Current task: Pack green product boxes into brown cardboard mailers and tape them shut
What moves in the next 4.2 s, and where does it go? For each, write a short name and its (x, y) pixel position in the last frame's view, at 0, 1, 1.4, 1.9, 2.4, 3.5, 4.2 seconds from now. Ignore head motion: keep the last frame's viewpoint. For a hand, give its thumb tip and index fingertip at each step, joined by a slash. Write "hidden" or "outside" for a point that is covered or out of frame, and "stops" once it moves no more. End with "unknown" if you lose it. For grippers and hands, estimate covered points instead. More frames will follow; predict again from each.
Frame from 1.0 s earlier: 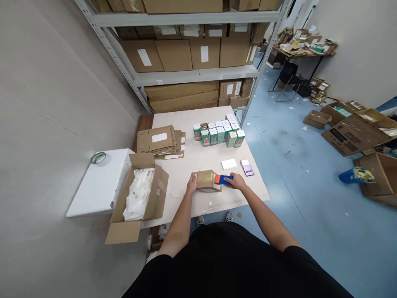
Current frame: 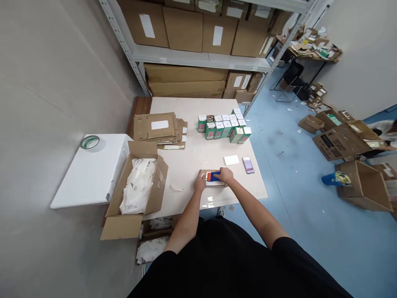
small brown cardboard mailer: (212, 180) (220, 178) (216, 177) (203, 177) (204, 178) (206, 175) (200, 175)
orange and blue tape dispenser: (214, 175) (249, 178) (244, 178) (211, 172) (207, 172) (226, 173) (241, 177)
left hand: (204, 173)/(199, 170) (213, 172)/(208, 170) (207, 172)/(203, 169) (196, 167)/(194, 163) (195, 171)/(192, 167) stops
right hand: (213, 175)/(219, 173) (251, 178)/(256, 177) (245, 178)/(250, 179) (212, 171)/(218, 171) (205, 171)/(211, 168) (225, 171)/(230, 169) (242, 182)/(241, 178)

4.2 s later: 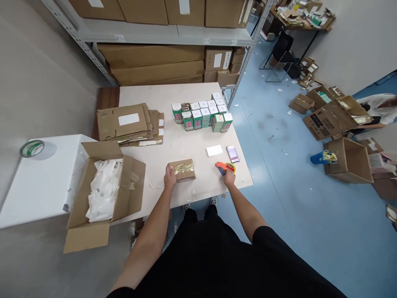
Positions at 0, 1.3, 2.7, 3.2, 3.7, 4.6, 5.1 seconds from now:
small brown cardboard mailer: (182, 171) (186, 162) stops
white shipping label: (214, 151) (214, 151) (214, 151) (214, 150) (213, 150) (209, 148) (196, 145)
left hand: (172, 167)/(169, 164) (173, 177)/(173, 166) (209, 152)/(206, 150) (211, 153)/(207, 151) (209, 154)/(207, 149) (204, 149)/(206, 148) (188, 147)/(188, 146)
right hand: (224, 174)/(224, 169) (192, 171)/(195, 162) (220, 158)/(217, 156) (219, 160)/(215, 157) (217, 149)/(218, 147) (216, 149)/(212, 141) (215, 145)/(213, 146)

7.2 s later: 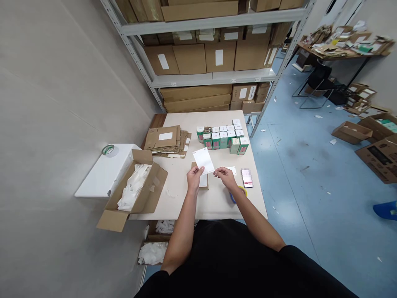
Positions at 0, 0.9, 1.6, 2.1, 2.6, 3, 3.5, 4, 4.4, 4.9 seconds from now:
white shipping label: (203, 161) (203, 162) (201, 173) (201, 173) (199, 171) (195, 171) (177, 175) (130, 203) (68, 279) outside
label backing paper: hidden hidden hidden hidden hidden (201, 171) (196, 172) (163, 194) (125, 244) (126, 250)
left hand: (204, 167)/(203, 166) (204, 168)/(201, 166) (212, 176)/(211, 175) (208, 172)/(208, 173) (203, 173)/(203, 173) (197, 170)/(198, 173) (168, 175)/(171, 177) (119, 212)/(126, 211) outside/(67, 291) outside
right hand: (215, 172)/(215, 173) (214, 173)/(214, 174) (211, 173)/(211, 176) (211, 174)/(212, 176) (206, 174)/(207, 176) (202, 172)/(205, 173) (203, 170)/(206, 172) (162, 195)/(168, 195) (121, 244)/(126, 240) (127, 252)/(126, 247)

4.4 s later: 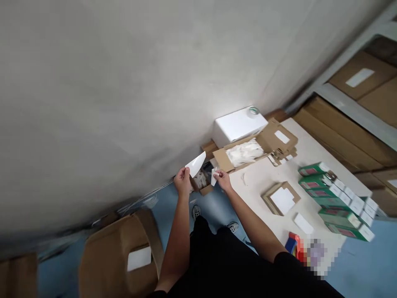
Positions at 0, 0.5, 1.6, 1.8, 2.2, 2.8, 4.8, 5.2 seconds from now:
small brown cardboard mailer: (281, 199) (281, 199) (281, 199) (281, 199) (281, 199) (281, 199) (272, 180) (277, 178)
white shipping label: (196, 164) (157, 182) (294, 184) (305, 192) (297, 190) (281, 188) hidden hidden
label backing paper: (214, 176) (197, 172) hidden hidden hidden hidden hidden hidden
left hand: (188, 168)/(189, 168) (153, 183)/(158, 184) (285, 202)/(285, 189) (291, 193)/(282, 188) (291, 191)/(285, 188) (275, 185)/(276, 185) (269, 173)/(266, 174) (274, 185)/(270, 172)
right hand: (214, 174)/(215, 174) (197, 175)/(197, 171) (292, 193)/(288, 194) (305, 202)/(300, 202) (299, 198)/(294, 199) (283, 195)/(283, 195) (278, 186)/(280, 188) (279, 188)/(282, 183)

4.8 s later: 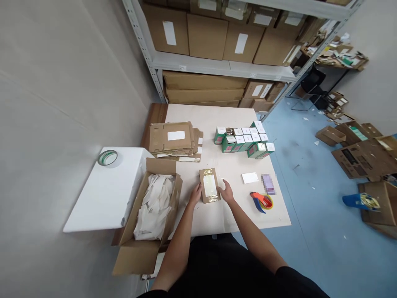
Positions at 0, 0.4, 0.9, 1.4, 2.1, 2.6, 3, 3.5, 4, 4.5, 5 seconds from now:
small brown cardboard mailer: (210, 185) (210, 184) (219, 196) (199, 254) outside outside outside outside hidden hidden hidden
left hand: (203, 184)/(202, 182) (213, 194)/(203, 181) (215, 201)/(199, 194) (205, 271)/(169, 271) outside unknown
right hand: (217, 186)/(220, 181) (218, 189)/(217, 179) (234, 199)/(226, 187) (217, 253)/(204, 236) outside unknown

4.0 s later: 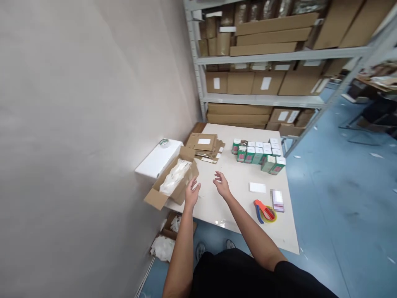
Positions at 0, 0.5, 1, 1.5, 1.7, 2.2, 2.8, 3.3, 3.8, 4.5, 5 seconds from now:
orange and blue tape dispenser: (265, 212) (265, 212) (263, 209) (265, 209) (264, 204) (257, 191) (247, 191) (239, 181) (199, 163) (151, 162) (143, 162)
left hand: (200, 183)/(197, 177) (223, 170)/(223, 165) (232, 190)/(233, 188) (235, 203)/(236, 202) (242, 201)/(244, 199) (256, 183)/(257, 183) (246, 178)/(244, 180) (235, 176)/(236, 165) (169, 161)/(166, 150) (121, 177)/(121, 173) (135, 171)/(138, 167)
right hand: (214, 180)/(215, 172) (240, 183)/(246, 177) (258, 209)/(262, 208) (261, 208)/(266, 212) (264, 210)/(269, 213) (259, 201)/(258, 198) (251, 201)/(249, 195) (239, 189)/(239, 186) (201, 170)/(203, 168) (156, 169)/(156, 166) (155, 167)/(155, 160)

